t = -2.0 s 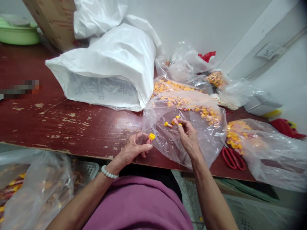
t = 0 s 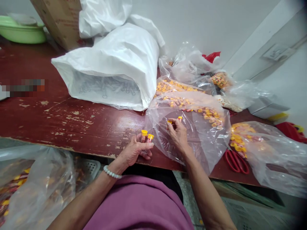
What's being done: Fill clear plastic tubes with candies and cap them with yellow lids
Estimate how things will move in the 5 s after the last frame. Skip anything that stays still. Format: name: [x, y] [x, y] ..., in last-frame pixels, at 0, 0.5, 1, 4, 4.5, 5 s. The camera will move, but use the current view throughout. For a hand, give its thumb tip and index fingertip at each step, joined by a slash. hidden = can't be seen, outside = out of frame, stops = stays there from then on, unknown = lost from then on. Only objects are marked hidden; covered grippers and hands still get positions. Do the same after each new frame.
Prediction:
yellow lid with pink candy: [171, 121] [149, 137] hidden hidden hidden hidden
left hand: [155, 145]/[150, 142] [157, 150]/[153, 147] [150, 153]/[153, 147] [133, 83]/[132, 82] [126, 99]/[127, 99] [130, 119]/[134, 108]
right hand: [167, 122]/[166, 120] [149, 143]/[151, 129] [141, 155]/[140, 136] [140, 139]/[137, 137] [142, 140]/[137, 136] [141, 141]/[137, 139]

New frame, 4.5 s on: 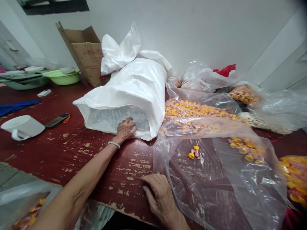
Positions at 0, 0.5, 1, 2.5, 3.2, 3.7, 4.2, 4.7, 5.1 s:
bunch of clear plastic tubes: hidden [136, 151] [130, 155] [136, 161] [129, 168] [132, 170] [144, 189] [145, 189] [144, 186]
yellow lid with pink candy: [197, 151] [197, 151] [197, 151] [197, 151] [197, 151] [197, 152] [162, 178] [157, 184] [155, 180]
left hand: [134, 128]/[136, 127] [136, 154]/[140, 141] [114, 154]/[121, 144] [139, 171]/[135, 158] [140, 179]/[136, 165] [143, 178]/[142, 168] [156, 201]/[155, 188] [157, 202]/[157, 191] [157, 196]/[156, 186]
right hand: [148, 187]/[142, 182] [147, 189]/[142, 185] [146, 180]/[135, 168] [127, 167]/[134, 150] [169, 167]/[166, 156] [194, 152]/[193, 150] [160, 179]/[162, 174] [160, 190]/[159, 185] [158, 192]/[159, 174]

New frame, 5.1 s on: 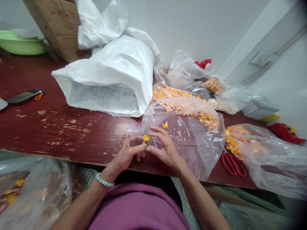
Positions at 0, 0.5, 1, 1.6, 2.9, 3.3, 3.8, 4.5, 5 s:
bunch of clear plastic tubes: [138, 142] [139, 142] [142, 145] [137, 141] [126, 142] [129, 143] [130, 145] [131, 144] [128, 143]
yellow lid with pink candy: [146, 139] [147, 139] [146, 139] [145, 139] [135, 138] [137, 139] [138, 142] hidden hidden
yellow lid with pink candy: [166, 126] [167, 125] [146, 140] [140, 135] [130, 134] [132, 136] [133, 140] [129, 141] [123, 140]
yellow lid with pink candy: hidden hidden hidden hidden hidden hidden [144, 136] [134, 139] [133, 138]
left hand: [148, 145]/[147, 142] [148, 145]/[146, 141] [151, 150]/[148, 149] [146, 145]/[143, 145] [136, 141]/[133, 142] [138, 144]/[134, 144] [139, 147]/[137, 144] [140, 147]/[135, 150] [138, 149]/[136, 151]
right hand: [149, 144]/[149, 134] [166, 124]/[165, 122] [151, 143]/[150, 131] [162, 131]/[161, 125] [169, 111]/[170, 110] [164, 122]/[164, 121] [148, 136]/[142, 133] [141, 141]/[128, 135] [135, 148]/[133, 128]

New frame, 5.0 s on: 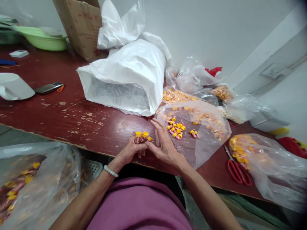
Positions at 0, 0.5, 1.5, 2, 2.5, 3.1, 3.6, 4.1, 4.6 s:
bunch of clear plastic tubes: [141, 139] [137, 141] [61, 161] hidden hidden hidden hidden hidden hidden
left hand: [150, 145]/[147, 147] [148, 147]/[146, 142] [74, 156]/[77, 156] unknown
right hand: [148, 143]/[149, 124] [138, 154]/[137, 135] [126, 155]/[125, 138] [127, 153]/[122, 148] [130, 145]/[126, 145] [131, 145]/[127, 143] [138, 134]/[138, 125] [139, 133]/[138, 130] [140, 131]/[139, 128]

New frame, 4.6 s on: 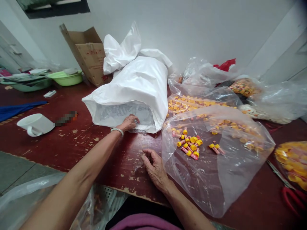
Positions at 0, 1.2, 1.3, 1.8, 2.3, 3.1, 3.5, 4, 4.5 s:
bunch of clear plastic tubes: [141, 153] [140, 166] [141, 161] [140, 160] [143, 163] [144, 162] [145, 163] [146, 164] [148, 163]
yellow lid with pink candy: hidden hidden hidden hidden [210, 147] [180, 145] [150, 163] [153, 165] [155, 164]
yellow lid with pink candy: hidden hidden hidden hidden hidden hidden [204, 170] [204, 170] [203, 158]
left hand: [133, 125]/[139, 123] [140, 173]/[144, 148] [143, 173]/[143, 147] [147, 165]/[145, 149] [147, 168]/[149, 164] [151, 169]/[150, 165] [154, 172]/[152, 166] stops
right hand: [144, 156]/[143, 152] [139, 164]/[140, 158] [139, 164]/[139, 154] [145, 172]/[139, 159] [210, 146]/[206, 140] [177, 149]/[178, 144] [152, 169]/[150, 165] [154, 175]/[150, 168] [202, 156]/[203, 154]

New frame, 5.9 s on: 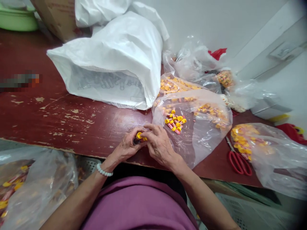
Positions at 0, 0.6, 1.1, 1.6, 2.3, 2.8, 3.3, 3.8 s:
bunch of clear plastic tubes: [139, 139] [141, 138] [140, 139] [135, 140] [138, 138] [139, 127] [131, 116] [140, 112]
yellow lid with pink candy: hidden [170, 120] [139, 139] [135, 140] [138, 138] [160, 127] [164, 128] hidden
left hand: [147, 142]/[147, 132] [145, 142]/[145, 132] [145, 140]/[146, 133] [144, 141]/[145, 133] [143, 141]/[145, 126] [146, 130]/[142, 123] [145, 118]/[139, 112] [151, 115]/[144, 109]
right hand: [150, 137]/[142, 133] [169, 126]/[168, 124] [144, 137]/[143, 132] [126, 119]/[127, 110] [137, 142]/[134, 136] [159, 130]/[159, 124] [165, 130]/[161, 128] [180, 128]/[177, 126]

